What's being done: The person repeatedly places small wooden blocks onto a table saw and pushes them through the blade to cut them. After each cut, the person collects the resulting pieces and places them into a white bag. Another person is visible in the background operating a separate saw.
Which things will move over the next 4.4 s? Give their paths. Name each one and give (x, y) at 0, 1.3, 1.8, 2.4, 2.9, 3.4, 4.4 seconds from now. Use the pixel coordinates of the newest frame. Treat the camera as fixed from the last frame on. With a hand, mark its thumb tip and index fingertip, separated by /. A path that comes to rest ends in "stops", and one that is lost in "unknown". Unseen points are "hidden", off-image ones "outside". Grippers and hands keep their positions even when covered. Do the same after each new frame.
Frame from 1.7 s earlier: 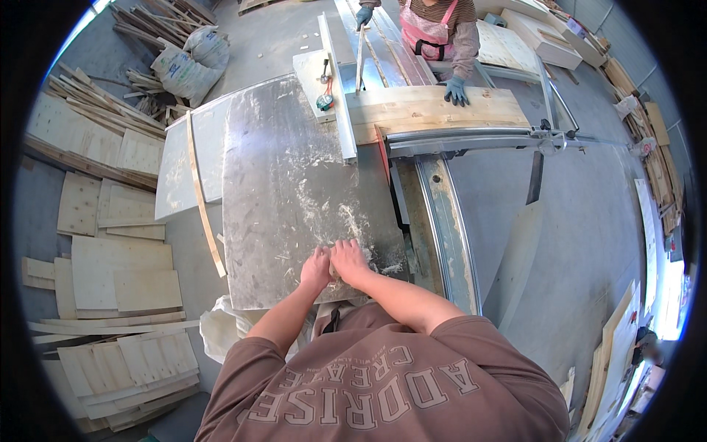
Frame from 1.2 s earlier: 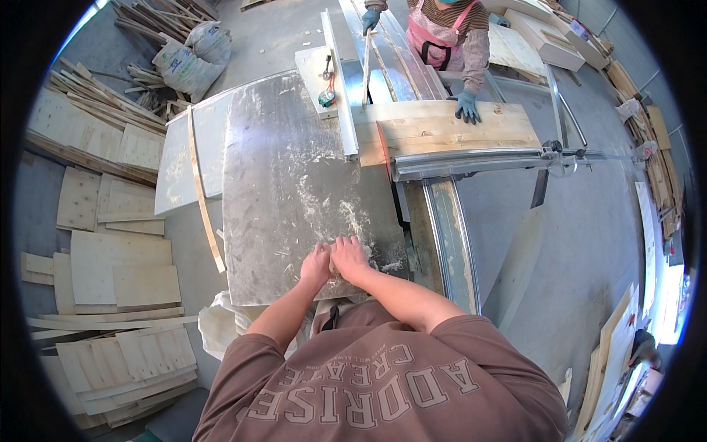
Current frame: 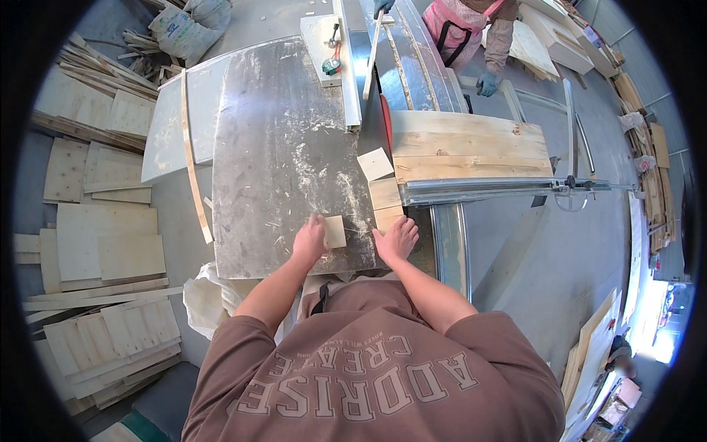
bunch of square wooden blocks: (384, 197) (369, 166) (348, 195) hidden hidden hidden hidden
left hand: (324, 250)/(320, 221) (326, 255)/(320, 220) (328, 253)/(312, 215) (328, 252)/(324, 237) (326, 251)/(320, 215) (324, 251)/(322, 223) (323, 253)/(321, 223)
right hand: (378, 230)/(404, 221) (362, 181)/(384, 161) (351, 215)/(362, 183) (336, 238)/(347, 218) (340, 251)/(333, 213) stops

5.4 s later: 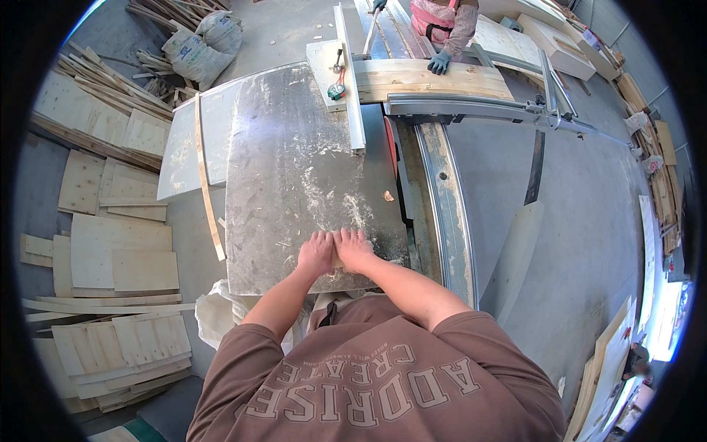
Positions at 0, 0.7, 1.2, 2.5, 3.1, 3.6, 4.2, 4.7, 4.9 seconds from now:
bunch of knotty wooden blocks: hidden hidden hidden hidden (381, 189) (381, 189) (378, 199) (371, 166) (372, 161)
right hand: (348, 265)/(340, 235) (347, 266)/(339, 235) (348, 266)/(340, 234) (348, 264)/(341, 235) (347, 265)/(340, 235) (369, 252)/(395, 231) (384, 235)/(409, 221) (377, 207)/(406, 195) (376, 201)/(401, 191)

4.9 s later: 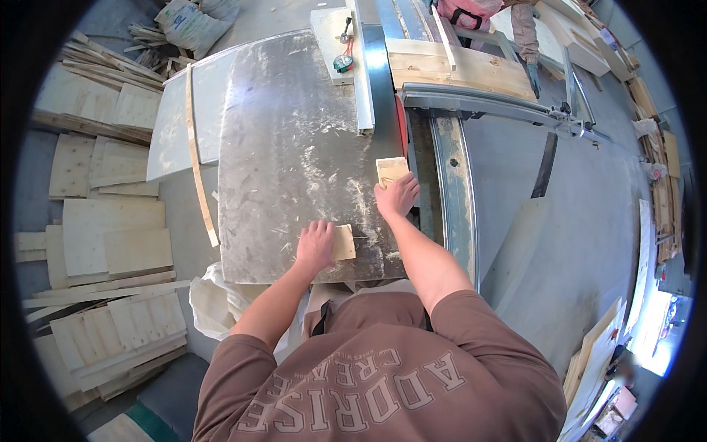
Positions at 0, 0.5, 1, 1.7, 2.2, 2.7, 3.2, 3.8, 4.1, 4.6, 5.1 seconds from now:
bunch of knotty wooden blocks: (392, 171) (292, 272) hidden hidden hidden hidden hidden hidden hidden hidden hidden
left hand: (330, 265)/(328, 229) (325, 260)/(305, 226) (332, 255)/(323, 234) (331, 254)/(326, 229) stops
right hand: (382, 186)/(409, 177) (357, 251)/(360, 211) (348, 230)/(353, 220) (351, 250)/(342, 224) stops

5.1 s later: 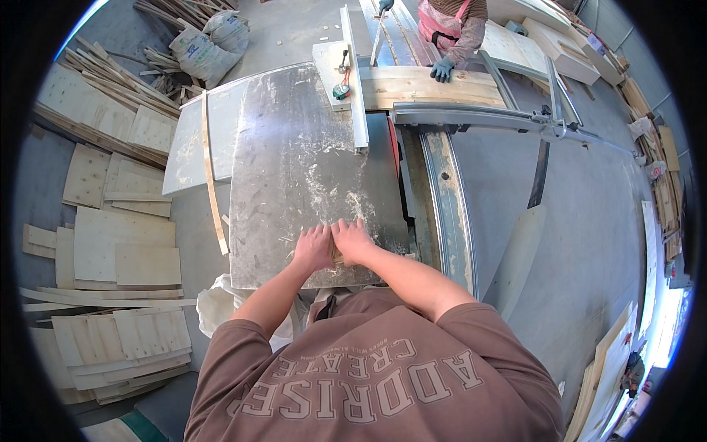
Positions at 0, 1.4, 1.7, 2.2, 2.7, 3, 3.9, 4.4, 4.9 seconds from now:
bunch of square wooden blocks: hidden hidden hidden (391, 214) (392, 216) (392, 214) (340, 234) hidden hidden
pale square wooden block: hidden hidden hidden (384, 174) (384, 174) (384, 174) (384, 174) (384, 174) (341, 207)
left hand: (331, 266)/(327, 234) (331, 267)/(326, 234) (331, 267)/(326, 234) (331, 268)/(325, 233) (332, 269)/(326, 235) (332, 269)/(326, 235) (323, 251)/(300, 227) (337, 254)/(326, 242) (330, 253)/(319, 248)
right hand: (349, 259)/(339, 228) (348, 258)/(338, 228) (339, 262)/(339, 228) (380, 247)/(386, 247) (395, 237)/(413, 231) (384, 240)/(409, 228) (354, 251)/(356, 214) (376, 193)/(370, 173) (355, 225)/(347, 190)

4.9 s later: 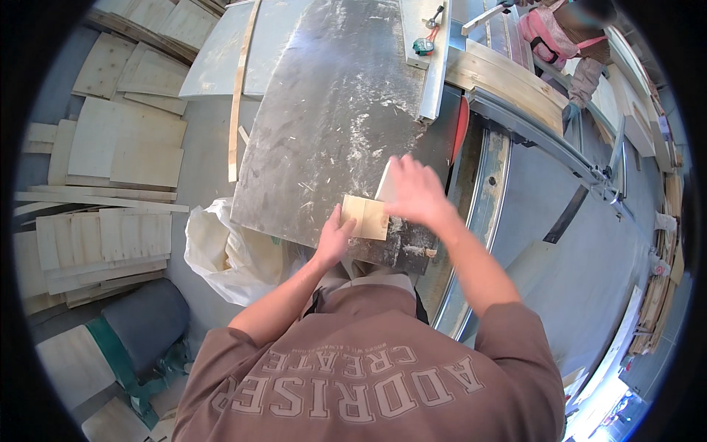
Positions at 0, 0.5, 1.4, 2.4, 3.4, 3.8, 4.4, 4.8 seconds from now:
stack of small wooden blocks: (363, 218) (367, 218) (354, 213) (172, 235) hidden hidden hidden hidden
pale square wooden block: (388, 180) (369, 214) hidden hidden hidden hidden hidden hidden
white woven bag: (232, 251) (232, 251) (232, 251) (232, 251) (200, 249) (192, 264) (193, 261) (189, 255)
left hand: (353, 220)/(341, 206) (360, 211)/(362, 206) (368, 216)/(355, 212) (184, 242)/(187, 244) (190, 287)/(193, 291) (173, 311)/(180, 319) (175, 298)/(177, 308) (180, 269)/(163, 269)
right hand: (394, 204)/(399, 161) (377, 206)/(380, 202) (385, 206)/(377, 204) (190, 237)/(207, 212) (226, 204)/(231, 205) (230, 202)/(238, 198) (263, 260)/(263, 262) (266, 254)/(261, 252)

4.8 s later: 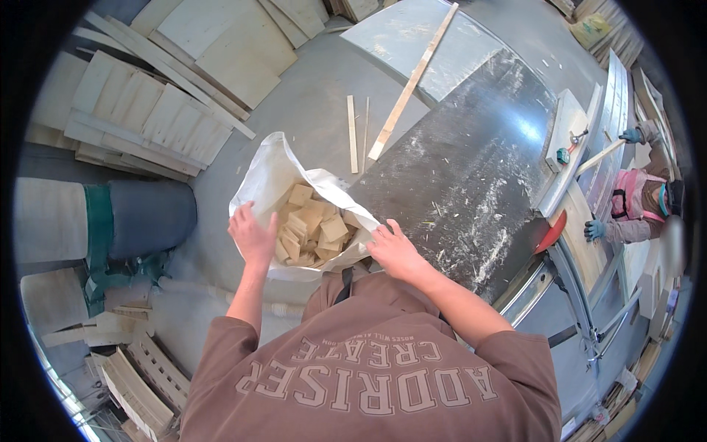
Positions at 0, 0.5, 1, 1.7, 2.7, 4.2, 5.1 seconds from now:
bunch of square wooden blocks: hidden hidden hidden (511, 252) (503, 259) (429, 256) (437, 253)
left hand: (272, 216)/(250, 204) (425, 231)/(420, 248) (439, 237)/(436, 239) (440, 239)/(437, 241) (427, 241)/(423, 242) (448, 255)/(447, 261) (430, 259)/(432, 247)
right hand: (383, 253)/(377, 249) (432, 241)/(426, 244) (483, 271)/(478, 273) (480, 309)/(481, 312) (496, 267)/(510, 281) (427, 280)/(458, 254) (438, 265)/(462, 259)

